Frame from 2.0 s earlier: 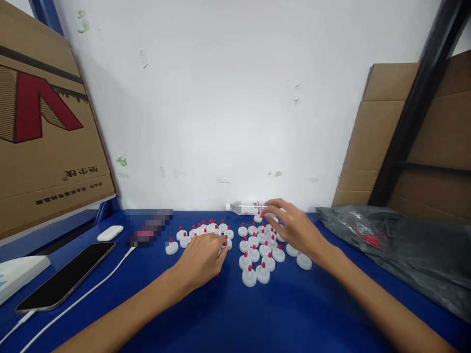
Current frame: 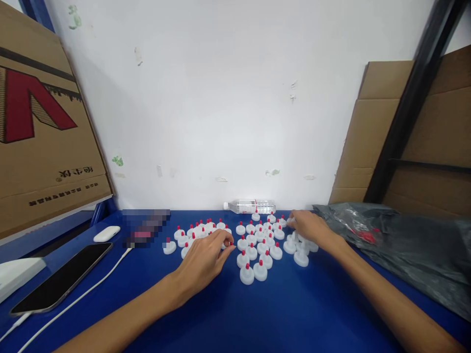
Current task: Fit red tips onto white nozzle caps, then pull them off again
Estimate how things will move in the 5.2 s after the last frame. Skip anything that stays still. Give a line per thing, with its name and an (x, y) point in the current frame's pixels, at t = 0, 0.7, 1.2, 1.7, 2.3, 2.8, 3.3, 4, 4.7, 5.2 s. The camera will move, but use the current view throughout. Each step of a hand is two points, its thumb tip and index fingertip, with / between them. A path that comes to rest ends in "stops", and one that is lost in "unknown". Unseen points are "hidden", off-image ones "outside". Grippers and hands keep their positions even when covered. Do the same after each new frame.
white nozzle cap: (291, 223) (248, 234) (243, 241) (243, 251) (239, 256) (242, 241) (298, 208) (292, 225) stops
white nozzle cap: hidden hidden hidden hidden hidden hidden hidden hidden (300, 223) (263, 210)
small red tip: hidden (231, 235) (233, 238) hidden hidden (232, 239) (292, 205) hidden hidden hidden
left hand: (231, 247)/(232, 245) (229, 237)/(232, 236) (231, 243)/(235, 234) (230, 251)/(225, 262) (231, 256)/(223, 274) (229, 242)/(220, 253) (228, 269)/(217, 274) (235, 265)/(223, 265) (232, 250)/(226, 248) (231, 242)/(229, 240)
right hand: (291, 222)/(292, 219) (245, 245)/(240, 228) (241, 252)/(235, 231) (239, 263)/(232, 244) (238, 266)/(229, 244) (240, 244)/(238, 236) (295, 206)/(297, 206) (296, 226)/(301, 227) (292, 222)/(295, 221) (261, 217)/(258, 206)

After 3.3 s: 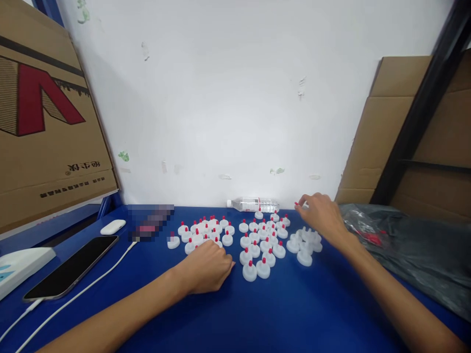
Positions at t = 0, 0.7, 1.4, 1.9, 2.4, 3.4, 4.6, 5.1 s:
white nozzle cap: (304, 207) (297, 224) stops
white nozzle cap: hidden hidden (304, 222) (268, 208) (248, 237) (247, 236) (302, 232) (302, 232)
white nozzle cap: hidden hidden hidden hidden (314, 242) (314, 242) (315, 242) (278, 205)
small red tip: (297, 204) hidden hidden hidden (298, 218) stops
small red tip: hidden hidden hidden (230, 236) (234, 237) (236, 237) (303, 225) (303, 225)
left hand: (231, 265)/(220, 269) (238, 261)/(226, 261) (235, 247)/(230, 245) (235, 239)/(233, 236) (237, 243)/(236, 232) (237, 240)/(229, 247) (233, 257)/(230, 257) (235, 249)/(243, 247)
right hand: (300, 205)/(302, 206) (300, 226)/(305, 227) (296, 221)/(299, 220) (266, 215)/(263, 204) (245, 245)/(241, 229) (247, 240)/(241, 232) (312, 243)/(311, 238) (274, 209)/(271, 206)

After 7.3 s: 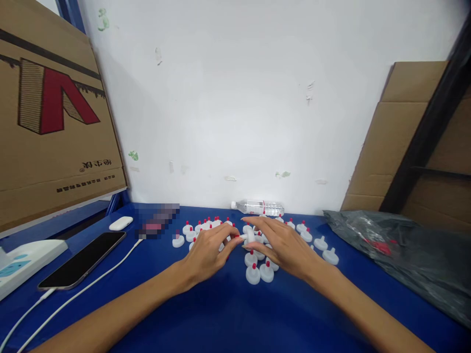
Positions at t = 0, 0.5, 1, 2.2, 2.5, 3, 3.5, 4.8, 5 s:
white nozzle cap: (249, 234) (250, 244) (275, 221) hidden hidden hidden hidden hidden hidden
white nozzle cap: (321, 244) (321, 244) (321, 244) (321, 244) (320, 243) (316, 209) (254, 244) (258, 261) (257, 260)
small red tip: (238, 236) (238, 242) (267, 225) hidden hidden hidden hidden hidden hidden
small red tip: hidden hidden hidden hidden hidden hidden (243, 245) (248, 256) (248, 256)
left hand: (239, 240)/(239, 241) (241, 243)/(236, 248) (238, 246)/(235, 245) (229, 251)/(228, 256) (230, 250)/(230, 254) (238, 245)/(239, 246) (245, 248)/(248, 242) (250, 257)/(242, 277) (249, 256)/(243, 275)
right hand: (248, 246)/(243, 224) (248, 254)/(244, 234) (271, 227)/(268, 224) (301, 217)/(303, 220) (314, 237)/(322, 238) (310, 211)/(313, 206) (263, 252)/(257, 235) (256, 272)/(251, 251) (256, 270)/(250, 250)

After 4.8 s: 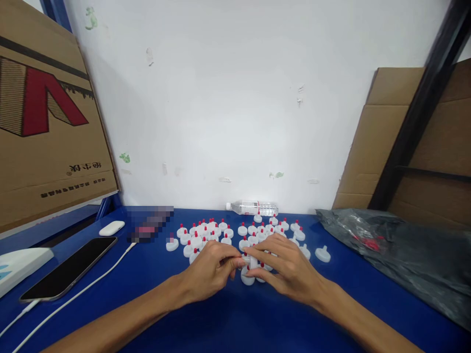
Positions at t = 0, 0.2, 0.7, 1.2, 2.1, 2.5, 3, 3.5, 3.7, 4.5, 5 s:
white nozzle cap: (251, 262) (250, 261) (281, 225) (319, 231) (309, 243) stops
white nozzle cap: (322, 255) (322, 255) (322, 255) (322, 255) (321, 253) (323, 238) (305, 207) (279, 220) (266, 233) (253, 249) (254, 249)
small red tip: (242, 258) (242, 257) (272, 227) (316, 221) (311, 236) stops
small red tip: hidden hidden hidden hidden hidden hidden hidden (230, 248) (233, 245) (240, 249) (245, 252)
left hand: (244, 259)/(236, 279) (243, 258)/(238, 276) (233, 253)/(222, 263) (222, 252)/(220, 248) (222, 256)/(221, 257) (222, 258)/(219, 259) (224, 258)/(222, 260) (229, 252)/(227, 252) (232, 251)/(233, 248) (237, 253)/(244, 251) (239, 253)/(246, 248)
right hand: (250, 274)/(245, 252) (249, 272)/(244, 252) (277, 228)/(273, 225) (317, 226)/(317, 226) (322, 258)/(319, 249) (318, 238)/(322, 238) (302, 209)/(304, 205) (279, 227)/(276, 212) (267, 240)/(258, 222) (254, 257)/(248, 240) (255, 258)/(248, 239)

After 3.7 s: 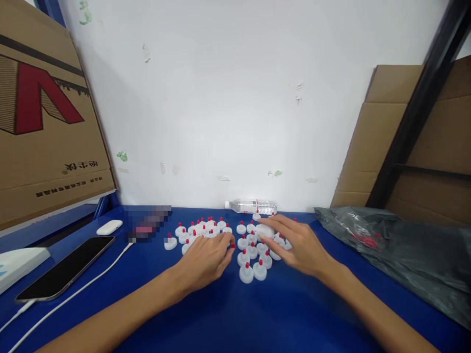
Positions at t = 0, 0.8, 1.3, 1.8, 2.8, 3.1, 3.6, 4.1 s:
white nozzle cap: (265, 231) (252, 248) (253, 248) (249, 252) (318, 223) (319, 249) (315, 253) (315, 253)
white nozzle cap: hidden hidden hidden hidden (302, 251) (302, 251) (302, 247) (302, 235)
small red tip: (232, 243) (238, 247) (243, 251) (239, 250) (315, 215) (317, 239) (317, 242) (317, 245)
left hand: (230, 249)/(232, 247) (236, 251)/(243, 249) (237, 251)/(244, 246) (234, 248)/(241, 250) (224, 254)/(223, 253) (223, 252)/(221, 256) (224, 248)/(226, 252) (229, 246)/(230, 249)
right hand: (265, 238)/(257, 220) (253, 255)/(247, 238) (253, 257)/(247, 238) (249, 262)/(244, 241) (315, 219)/(320, 220) (319, 246)/(318, 248) (302, 246)/(299, 241) (299, 229)/(304, 233)

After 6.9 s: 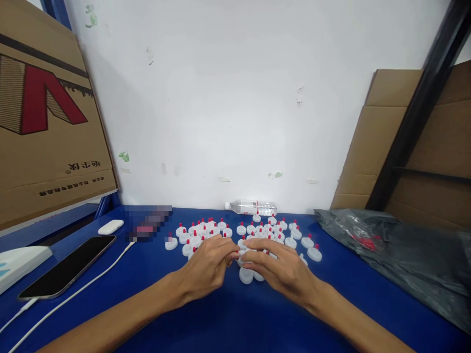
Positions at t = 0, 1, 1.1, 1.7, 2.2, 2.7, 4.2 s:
white nozzle cap: (246, 257) (298, 232) (300, 235) hidden hidden hidden hidden
white nozzle cap: (291, 243) (291, 243) (291, 243) (291, 243) (287, 222) (279, 222) (251, 256)
small red tip: (264, 240) (298, 223) (299, 227) hidden hidden hidden hidden
left hand: (234, 252)/(236, 265) (217, 261)/(213, 261) (217, 261)/(212, 262) (219, 259)/(220, 263) (225, 259)/(226, 263) (225, 257)/(222, 263) (238, 259)/(248, 240)
right hand: (250, 264)/(242, 256) (296, 223)/(300, 224) (299, 230)/(302, 231) (295, 235)/(295, 236) (289, 219)/(290, 219) (278, 224)/(275, 220) (248, 269)/(246, 251)

